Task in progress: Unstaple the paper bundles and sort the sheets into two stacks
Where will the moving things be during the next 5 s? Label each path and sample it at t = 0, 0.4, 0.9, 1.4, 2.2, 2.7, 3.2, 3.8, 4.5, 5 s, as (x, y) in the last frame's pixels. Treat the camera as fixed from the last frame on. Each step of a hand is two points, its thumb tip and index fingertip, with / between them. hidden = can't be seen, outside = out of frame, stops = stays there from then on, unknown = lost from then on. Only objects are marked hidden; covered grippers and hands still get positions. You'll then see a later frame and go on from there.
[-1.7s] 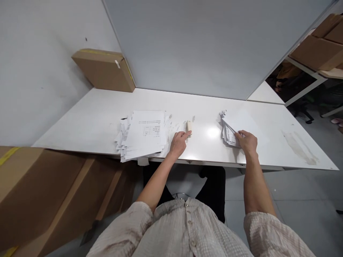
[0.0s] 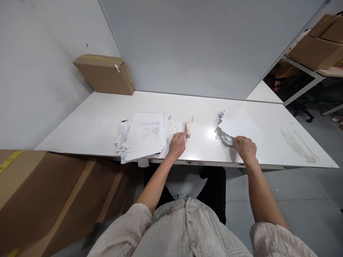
white sheet with printed text block: (237, 127) (198, 141) (190, 145) (186, 147) hidden hidden hidden hidden hidden hidden
white sheet with gray printed table: hidden (242, 128) (241, 127) (215, 153) (192, 146) (200, 130) (196, 131) (203, 158) (202, 155) (199, 148)
left hand: (182, 139)/(187, 130) (190, 142)/(192, 135) (185, 141)/(186, 137) (184, 141)/(186, 137) (185, 140)/(187, 137) (185, 131)/(187, 129) (182, 132)/(179, 139) (179, 138)/(182, 133) (180, 139)/(189, 133) unknown
right hand: (235, 138)/(235, 141) (218, 145)/(215, 147) (225, 130)/(226, 127) (221, 131)/(221, 136) (198, 132)/(201, 133) (211, 130)/(211, 129) (207, 133)/(205, 132) (209, 152)/(208, 153) (208, 148)/(208, 150) (208, 139)/(206, 137)

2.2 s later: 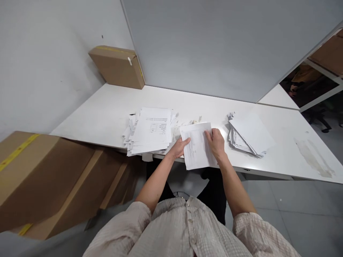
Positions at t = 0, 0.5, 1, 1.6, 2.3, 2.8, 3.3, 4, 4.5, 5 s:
white sheet with gray printed table: (198, 146) (210, 130) (205, 131) (209, 159) (208, 155) (208, 148) (153, 128) stops
white sheet with small printed form: (252, 131) (252, 131) (252, 131) (252, 131) (252, 131) (252, 131) (252, 131) (250, 125) (242, 126) (200, 145)
left hand: (192, 138)/(194, 135) (195, 130)/(196, 128) (191, 130)/(187, 137) (186, 136)/(190, 132) (186, 137)/(196, 132) unknown
right hand: (206, 132)/(208, 133) (221, 132)/(220, 130) (216, 133)/(214, 132) (215, 153)/(214, 154) (214, 150)/(214, 151) (218, 140)/(215, 138) (175, 121)/(179, 120) (249, 136)/(247, 137) (253, 135)/(249, 137) (238, 134)/(241, 131)

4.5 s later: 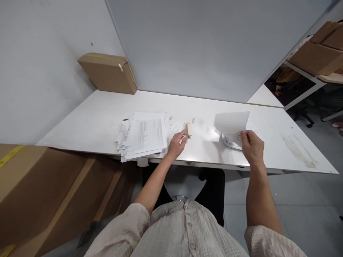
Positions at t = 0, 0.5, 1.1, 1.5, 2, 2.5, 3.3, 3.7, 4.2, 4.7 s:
white sheet with small printed form: (232, 125) (193, 146) (193, 147) (182, 154) hidden hidden hidden hidden hidden hidden
blank white sheet: hidden (241, 125) (235, 131) (199, 146) (194, 146) (200, 136) (202, 154) (204, 161) (204, 154) (203, 153)
left hand: (187, 137)/(186, 128) (185, 140)/(188, 137) (186, 140)/(188, 138) (183, 137)/(188, 138) (184, 138)/(189, 138) (187, 136)/(190, 132) (193, 145)/(194, 144) (189, 144)/(190, 142) (185, 139)/(190, 130) (182, 140)/(190, 132)
right hand: (242, 133)/(239, 135) (229, 133)/(232, 130) (256, 132)/(249, 133) (211, 140)/(211, 144) (206, 140)/(207, 137) (210, 138)/(209, 137) (213, 151)/(212, 150) (211, 154)/(211, 154) (211, 150)/(212, 152) (210, 149)/(213, 152)

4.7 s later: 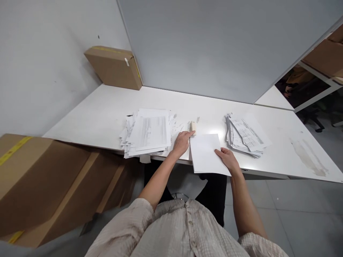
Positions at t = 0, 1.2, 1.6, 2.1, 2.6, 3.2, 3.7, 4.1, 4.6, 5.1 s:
blank white sheet: (208, 153) (150, 129) stops
white sheet printed on one side: (250, 132) (250, 132) (246, 129) (230, 125) (200, 142) (201, 143) (210, 151) (213, 144) (210, 141) (211, 145)
white paper sheet: hidden hidden hidden (254, 134) (246, 129) (247, 126) (227, 170) hidden hidden hidden
left hand: (185, 138)/(194, 131) (191, 138)/(194, 132) (185, 139)/(194, 131) (193, 139)/(194, 130) (188, 138)/(189, 137) (186, 136)/(188, 133) (198, 143)/(196, 145) (197, 142)/(193, 134) (193, 139)/(195, 137) (196, 134)/(189, 143)
right hand: (214, 150)/(217, 153) (173, 122)/(175, 123) (238, 133)/(247, 128) (240, 137)/(235, 137) (238, 131)/(244, 126) (258, 134)/(251, 134) (230, 151)/(224, 150) (230, 149)/(226, 147) (222, 145)/(221, 144) (221, 146)/(221, 146)

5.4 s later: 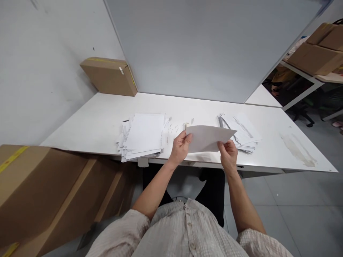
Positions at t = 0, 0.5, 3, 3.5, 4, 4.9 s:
white sheet printed on one side: (207, 138) (204, 132) (186, 144) (147, 132) stops
white paper sheet: (242, 128) (242, 128) (242, 128) (242, 128) (241, 126) (230, 126)
left hand: (193, 135)/(194, 138) (187, 132)/(187, 133) unknown
right hand: (219, 142)/(220, 143) (217, 144)/(217, 144) (197, 137)/(195, 130) (182, 129)/(181, 128) (234, 132)/(235, 131) (237, 131)/(233, 132)

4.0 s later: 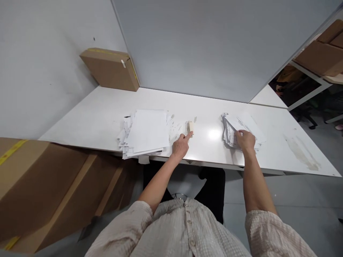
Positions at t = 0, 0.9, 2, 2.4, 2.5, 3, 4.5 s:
white paper sheet: (245, 126) (236, 127) (201, 146) (199, 142) (199, 150) (206, 141) (204, 141)
white paper sheet: hidden (250, 123) (243, 123) (230, 133) (222, 142) hidden hidden
left hand: (183, 141)/(191, 132) (192, 138)/(191, 131) (190, 141)/(194, 140) (188, 141)/(192, 139) (188, 142)/(192, 139) (193, 139)/(191, 133) (187, 136)/(187, 139)
right hand: (237, 132)/(239, 132) (243, 132)/(238, 133) (246, 128)/(243, 130) (243, 136)/(240, 137) (233, 141)/(230, 142) (222, 147)/(220, 144) (209, 146)/(209, 145)

